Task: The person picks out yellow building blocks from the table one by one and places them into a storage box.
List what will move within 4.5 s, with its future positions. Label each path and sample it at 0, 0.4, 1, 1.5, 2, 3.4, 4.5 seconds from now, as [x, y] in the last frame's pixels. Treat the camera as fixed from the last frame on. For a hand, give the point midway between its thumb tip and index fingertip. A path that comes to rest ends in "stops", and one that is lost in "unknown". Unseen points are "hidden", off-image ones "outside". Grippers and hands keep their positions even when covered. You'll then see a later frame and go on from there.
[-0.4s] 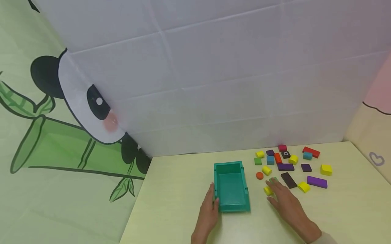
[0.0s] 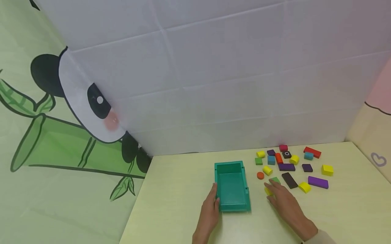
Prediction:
yellow cylinder block: [268, 191] [267, 192] [268, 193] [265, 187] [257, 184] [231, 191] [225, 197]
right hand: [260, 191] [259, 193] [260, 193] [257, 188] [249, 186] [223, 192] [218, 196]

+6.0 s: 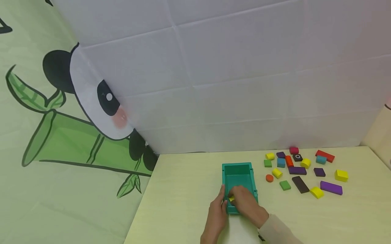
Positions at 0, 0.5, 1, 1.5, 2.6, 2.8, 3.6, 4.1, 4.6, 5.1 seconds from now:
right hand: [225, 199] [225, 197] [230, 188] [240, 178] [267, 170] [268, 171] [268, 173] [269, 172] [270, 171] [267, 168]

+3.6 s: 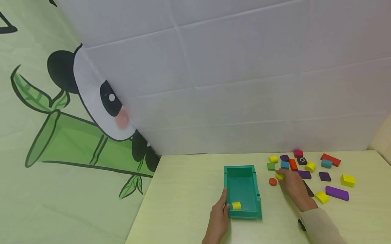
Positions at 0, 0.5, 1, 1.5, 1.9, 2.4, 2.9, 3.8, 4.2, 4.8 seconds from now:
yellow cylinder block: [280, 176] [281, 176] [282, 176] [279, 172] [273, 171] [265, 171] [254, 173] [239, 186] [236, 189] [234, 194]
right hand: [271, 176] [272, 175] [274, 174] [270, 171] [266, 170] [257, 169] [247, 172] [231, 185] [229, 187] [227, 192]

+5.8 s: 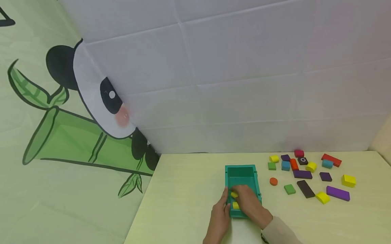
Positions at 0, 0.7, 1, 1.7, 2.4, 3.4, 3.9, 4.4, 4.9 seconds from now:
right hand: [228, 193] [228, 192] [228, 189] [235, 176] [249, 166] [263, 159] stops

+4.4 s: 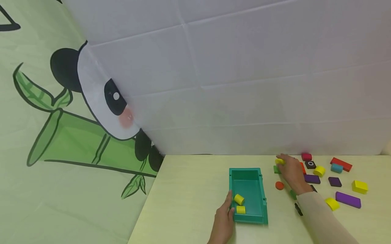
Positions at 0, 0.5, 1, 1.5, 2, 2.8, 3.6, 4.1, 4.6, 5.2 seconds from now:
yellow cylinder block: [280, 161] [278, 161] [276, 161] [276, 161] [276, 160] [269, 158] [258, 160] [251, 165] [245, 171] [240, 178]
right hand: [271, 160] [269, 159] [270, 160] [270, 160] [269, 159] [261, 158] [249, 160] [242, 166] [236, 172] [232, 179]

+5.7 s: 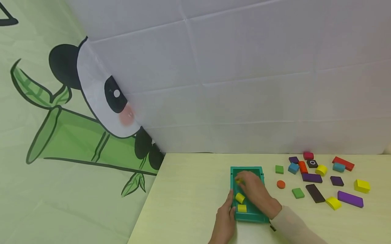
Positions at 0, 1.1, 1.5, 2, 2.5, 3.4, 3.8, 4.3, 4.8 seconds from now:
yellow cylinder block: [239, 182] [239, 188] [240, 188] [239, 189] [239, 189] [245, 189] stops
right hand: [231, 181] [232, 186] [233, 187] [234, 189] [233, 187] [239, 177] [247, 172] [264, 164] [283, 157]

